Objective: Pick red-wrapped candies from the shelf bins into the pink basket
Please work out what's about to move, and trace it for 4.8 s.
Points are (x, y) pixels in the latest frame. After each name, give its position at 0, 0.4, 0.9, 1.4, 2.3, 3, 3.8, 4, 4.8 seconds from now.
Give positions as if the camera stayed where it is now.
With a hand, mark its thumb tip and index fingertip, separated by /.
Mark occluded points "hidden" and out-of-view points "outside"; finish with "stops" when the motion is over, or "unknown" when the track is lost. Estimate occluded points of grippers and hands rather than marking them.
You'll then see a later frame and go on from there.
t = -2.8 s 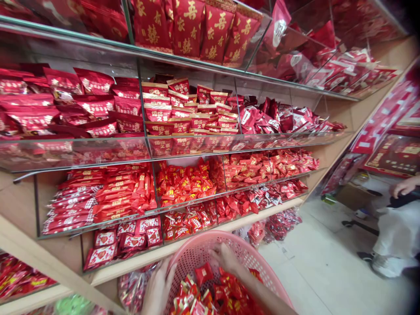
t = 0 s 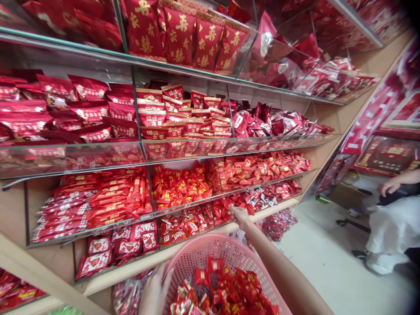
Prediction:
red-wrapped candy: hidden (226, 212) (230, 215) (220, 258) (219, 273) (219, 273) hidden hidden hidden
red-wrapped candy: hidden hidden hidden hidden hidden (240, 202) (208, 267) (199, 274) (198, 277)
right hand: (228, 205)/(231, 209) (225, 202)/(228, 205) (234, 211)/(236, 214) (230, 262)/(232, 266) (235, 218)/(235, 220) (245, 208)/(243, 210) (213, 257)/(216, 259) (203, 264)/(207, 265) (251, 211)/(252, 212)

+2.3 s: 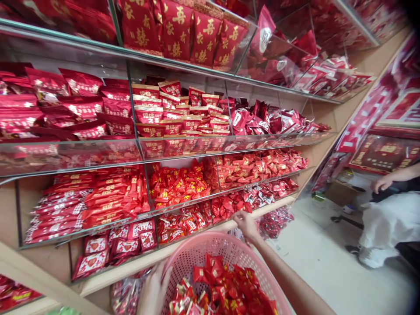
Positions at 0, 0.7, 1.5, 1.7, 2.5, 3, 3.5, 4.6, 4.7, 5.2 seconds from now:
pink plastic basket: (220, 284) (220, 284) (221, 291) (220, 291) (220, 286) (221, 286) (220, 294) (218, 296) (218, 295) (218, 291)
red-wrapped candy: hidden (238, 201) (207, 265) (198, 272) (196, 275) (196, 274) (195, 276) (192, 277) (192, 277) hidden
red-wrapped candy: hidden hidden hidden hidden hidden (247, 207) (235, 219) (210, 275) (208, 278) (207, 277)
right hand: (233, 216)/(233, 218) (243, 206)/(241, 208) (211, 255)/(215, 257) (201, 262)/(205, 263) (249, 209)/(250, 210) (251, 208)/(250, 210) (242, 224)/(242, 227) (215, 272)/(219, 276) (214, 273)/(215, 277) unknown

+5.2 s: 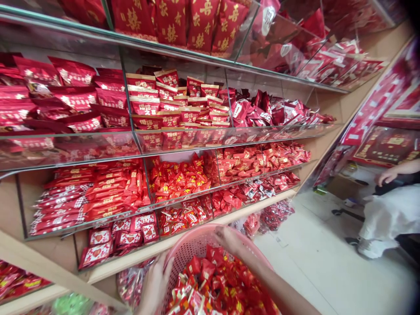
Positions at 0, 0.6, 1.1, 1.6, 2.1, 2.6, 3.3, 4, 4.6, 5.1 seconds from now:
red-wrapped candy: hidden hidden (234, 197) (235, 202) (207, 254) (207, 253) (207, 253) (207, 253) hidden hidden
red-wrapped candy: hidden hidden hidden hidden hidden hidden hidden (235, 193) (213, 257) (216, 258)

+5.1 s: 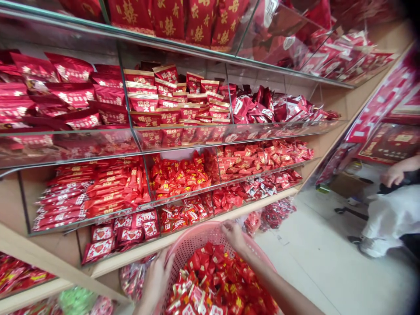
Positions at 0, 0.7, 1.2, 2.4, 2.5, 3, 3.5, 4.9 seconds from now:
red-wrapped candy: hidden hidden (227, 196) (212, 247) (210, 248) (210, 248) (210, 248) hidden
red-wrapped candy: hidden hidden hidden hidden hidden hidden (218, 207) (195, 255)
right hand: (221, 225)/(221, 231) (226, 194)/(227, 197) (231, 192)/(230, 196) (216, 235)/(220, 240) (216, 230)/(222, 236) (218, 208)/(220, 209) (222, 208)/(221, 211) (195, 245)/(200, 248)

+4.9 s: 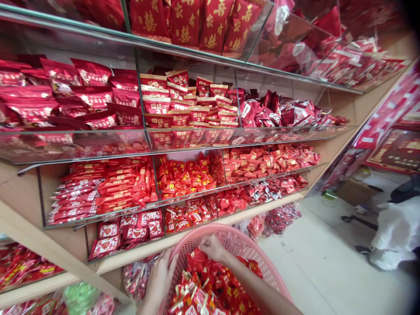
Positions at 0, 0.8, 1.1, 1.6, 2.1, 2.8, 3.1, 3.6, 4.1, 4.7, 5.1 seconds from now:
red-wrapped candy: hidden hidden hidden (221, 201) (228, 203) (208, 240) (207, 245) (206, 245) (207, 250) hidden hidden
red-wrapped candy: hidden hidden hidden hidden hidden hidden hidden hidden hidden (221, 201) (230, 212)
right hand: (197, 246)/(203, 249) (223, 205)/(224, 209) (221, 204)/(223, 206) (225, 203)/(225, 207) (231, 207)/(230, 210) (214, 235)/(216, 242) (211, 236)/(216, 244) (212, 235)/(215, 245) (222, 206)/(222, 206) (222, 201)/(221, 203) (235, 214)/(234, 219)

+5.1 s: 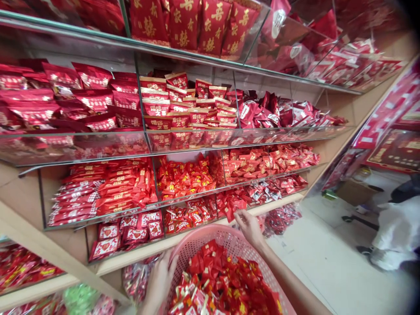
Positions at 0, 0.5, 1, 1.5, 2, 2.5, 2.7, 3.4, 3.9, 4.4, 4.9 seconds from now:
red-wrapped candy: (230, 213) (234, 249) (232, 251) (231, 256) hidden hidden hidden hidden hidden hidden hidden
red-wrapped candy: hidden hidden hidden hidden hidden (222, 211) (222, 211) (233, 236) (228, 245) (225, 243) (224, 243)
right hand: (235, 215)/(234, 219) (241, 245)/(242, 250) (237, 247)/(240, 253) (239, 251)/(241, 257) (228, 211)/(230, 215) (226, 211)/(227, 217) (226, 208)/(228, 214) (244, 235)/(244, 242) (238, 243)/(239, 250) (240, 224)/(239, 228) (241, 209)/(238, 210)

